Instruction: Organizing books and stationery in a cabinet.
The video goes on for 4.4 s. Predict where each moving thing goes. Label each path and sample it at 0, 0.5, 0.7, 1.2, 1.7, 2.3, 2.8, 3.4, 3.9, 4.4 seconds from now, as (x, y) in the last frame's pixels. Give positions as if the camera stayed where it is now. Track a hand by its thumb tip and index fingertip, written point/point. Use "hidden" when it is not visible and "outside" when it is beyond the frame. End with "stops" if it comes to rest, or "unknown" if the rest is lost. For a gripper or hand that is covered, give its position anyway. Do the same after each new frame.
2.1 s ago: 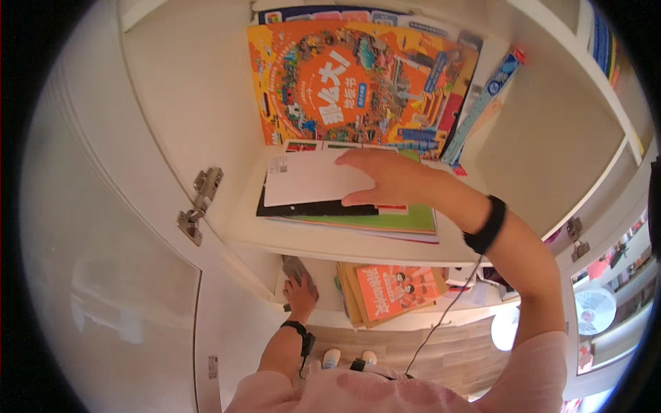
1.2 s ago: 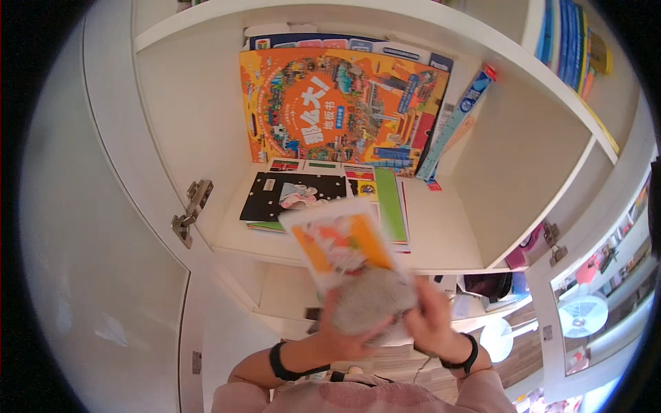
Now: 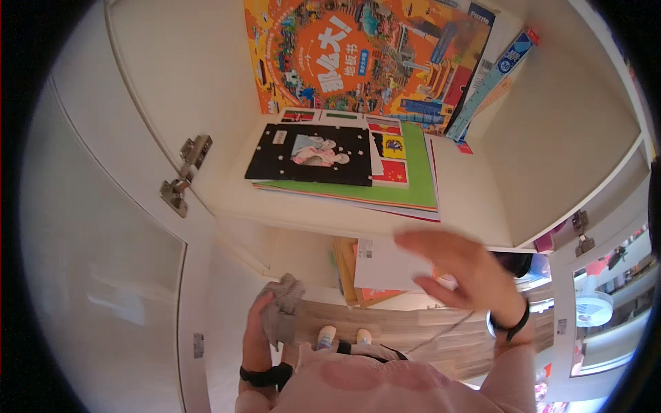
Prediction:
gray cleaning cloth: (282, 308) (291, 304) (283, 286) (428, 279) (291, 279) (288, 303) (281, 297) (374, 299) (390, 294) (306, 299)
black illustrated notebook: (312, 153) (307, 137) (316, 123) (463, 162) (443, 266) (390, 267) stops
white notebook with orange cartoon cover: hidden (283, 153) (283, 153) (283, 153) (283, 153) (283, 153) (310, 108) (442, 277) (412, 325) (398, 259)
left hand: (270, 291)/(283, 285) (278, 289)/(291, 282) (267, 274)/(278, 259) (412, 291)/(414, 274) (273, 265)/(288, 252) (268, 284)/(282, 273) (266, 285)/(276, 274) (389, 288)/(386, 262) (387, 279)/(399, 273) (295, 279)/(308, 275)
right hand: (414, 282)/(397, 239) (341, 163)/(329, 142) (362, 140)/(355, 124) (510, 231)/(514, 196) (477, 291)/(468, 274) (364, 232)/(354, 181) (379, 155)/(377, 134) (500, 290)/(505, 261) (436, 282)/(434, 270) (411, 288)/(405, 272)

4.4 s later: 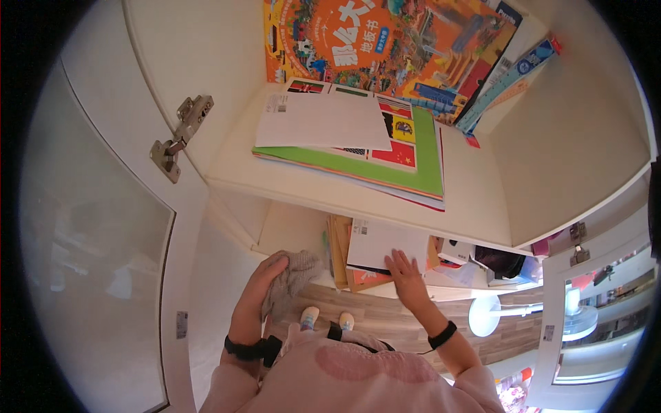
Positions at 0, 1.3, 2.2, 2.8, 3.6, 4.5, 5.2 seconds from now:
gray cleaning cloth: (291, 282) (354, 158) (357, 316) (254, 274) (265, 278) (431, 255) (348, 271)
white notebook with orange cartoon cover: (323, 121) (381, 184) (532, 222) (384, 249) (384, 249) hidden hidden
book with flags on cover: (397, 132) (397, 132) (397, 132) (397, 132) (326, 114) (491, 148) (424, 243)
left hand: (281, 260)/(294, 257) (378, 232)/(367, 187) (340, 280)/(361, 264) (226, 249)/(240, 240) (246, 253)/(262, 245) (427, 266)/(454, 262) (398, 232)/(415, 236)
right hand: (397, 277)/(392, 260) (421, 229)/(405, 176) (509, 286)/(511, 272) (393, 284)/(385, 254) (368, 160)/(353, 129) (531, 240)/(533, 210) (493, 277)/(493, 246)

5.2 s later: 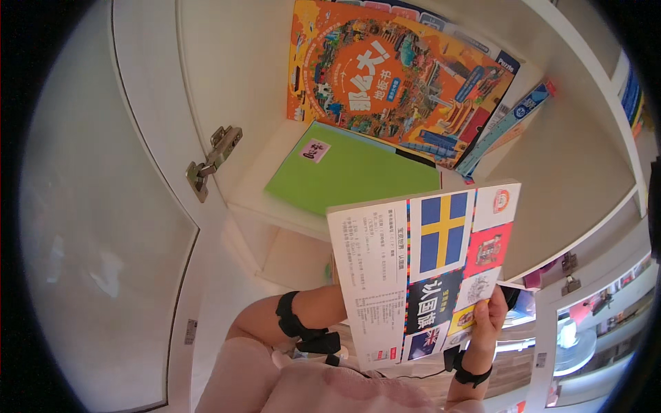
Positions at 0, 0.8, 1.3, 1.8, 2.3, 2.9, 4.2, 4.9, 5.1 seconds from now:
gray cleaning cloth: (354, 295) (303, 299) (280, 256) (288, 265) stops
book with flags on cover: (423, 274) (400, 290) (388, 280) stops
stack of colored paper: (351, 173) (351, 173) (351, 173) (351, 173) (422, 188) (418, 187) (330, 61) (273, 67) (307, 54)
left hand: (401, 262)/(416, 267) (295, 284)/(307, 279) (285, 260)/(280, 248) (361, 244)/(368, 219) (371, 213)/(375, 190) (375, 223)/(376, 190) (298, 130)/(293, 112) (280, 133)/(271, 109) (281, 127)/(272, 98)
right hand: (487, 305)/(488, 277) (434, 324)/(426, 311) (421, 306)/(421, 293) (442, 250)/(457, 224) (436, 246)/(451, 225) (433, 230)/(440, 226) (282, 151)/(314, 87) (244, 123)/(301, 96) (250, 115)/(270, 106)

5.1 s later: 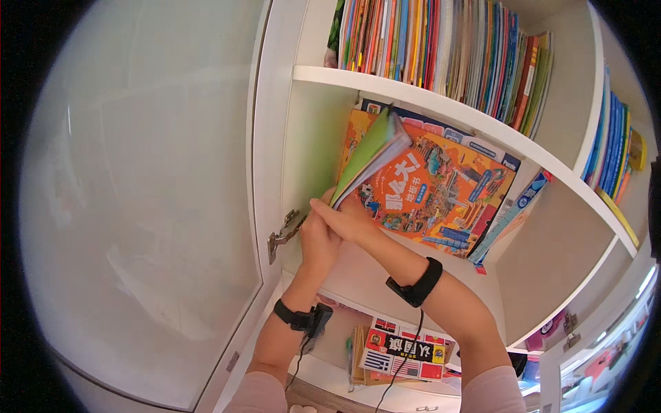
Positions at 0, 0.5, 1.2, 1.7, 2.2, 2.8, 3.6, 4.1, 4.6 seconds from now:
stack of colored paper: (364, 165) (331, 159) (336, 168) (343, 172) (331, 175) (325, 178) (320, 175) stops
left hand: (335, 218)/(331, 194) (333, 220)/(330, 208) (326, 236)/(314, 232) (323, 254)/(312, 247) (317, 269)/(298, 247) (323, 251)/(302, 232) (356, 358)/(356, 347) (392, 381)/(402, 358) (391, 364)/(401, 346)
right hand: (313, 204)/(326, 198) (300, 210)/(344, 183) (308, 204)/(349, 179) (314, 200)/(350, 176) (303, 210)/(345, 169) (301, 199)/(348, 152) outside/(416, 396) (432, 377)/(434, 374) (432, 360)/(439, 356)

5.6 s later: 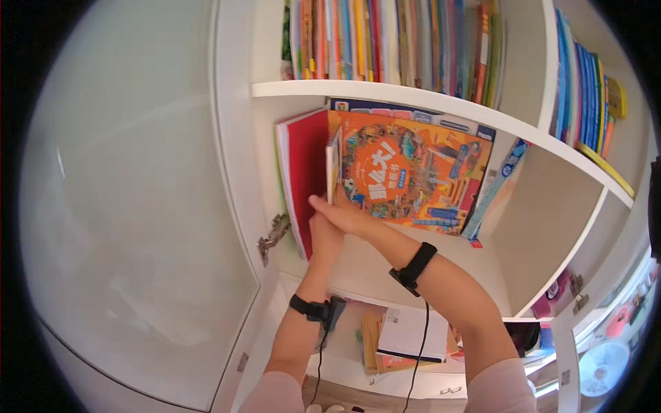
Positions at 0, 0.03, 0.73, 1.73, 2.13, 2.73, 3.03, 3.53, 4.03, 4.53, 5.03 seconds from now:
white notebook with orange cartoon cover: hidden hidden hidden hidden hidden (455, 378) (452, 373) (438, 364) (461, 383) (462, 364) (409, 227)
black illustrated notebook: (409, 356) (409, 356) (409, 356) (422, 353) (420, 333) (440, 357) (439, 357) (430, 345) (430, 348) (431, 351) (366, 220)
book with flags on cover: (334, 167) (334, 165) (309, 183) (314, 177) stops
coral book with cartoon children: hidden hidden hidden (426, 348) (426, 348) (416, 344) (414, 342) (421, 348) (419, 345) (443, 339) hidden
left hand: (337, 206)/(327, 195) (335, 209)/(325, 197) (307, 268)/(296, 255) (403, 355)/(413, 335) (404, 335)/(414, 318) (420, 347)/(420, 328) (412, 330)/(411, 307) (419, 348)/(417, 352) (404, 344)/(401, 340) (427, 381)/(421, 363) (393, 249)/(379, 222)
right hand: (310, 204)/(335, 185) (309, 197)/(334, 183) (297, 216)/(316, 179) (443, 349)/(447, 342) (453, 336)/(462, 321) (463, 384)/(468, 374) (462, 381)/(464, 372) (452, 369)/(447, 358) (471, 384)/(465, 365) (461, 379)/(482, 360) (420, 240)/(436, 207)

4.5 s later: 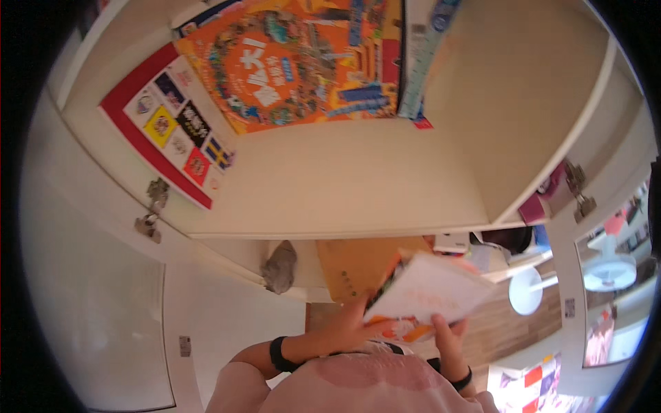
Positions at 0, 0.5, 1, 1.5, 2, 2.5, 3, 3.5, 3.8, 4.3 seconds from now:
white notebook with orange cartoon cover: (429, 295) (291, 129) (290, 139) (237, 104) (202, 118) (203, 118) (198, 128) stops
black illustrated notebook: (388, 279) (238, 141) hidden hidden hidden hidden hidden hidden hidden hidden
stack of brown kraft notebooks: (356, 264) (356, 264) (356, 264) (356, 264) (356, 264) (356, 264) (356, 264) (374, 254) (373, 252) (355, 248)
left hand: (388, 321)/(380, 296) (283, 165)/(260, 135) (277, 165)/(263, 144) (243, 161)/(228, 145) (238, 203)/(217, 189) (235, 202)/(223, 193) (336, 289)/(330, 272) (371, 286)/(377, 259) (370, 284)/(373, 256) (347, 261)/(344, 242)
right hand: (433, 313)/(460, 281) (305, 144)/(326, 89) (304, 145)/(307, 119) (212, 159)/(240, 98) (206, 157)/(218, 121) (198, 165)/(218, 117) (214, 258)/(226, 152) (426, 264)/(426, 258) (420, 251)/(420, 244) (396, 242)/(395, 223)

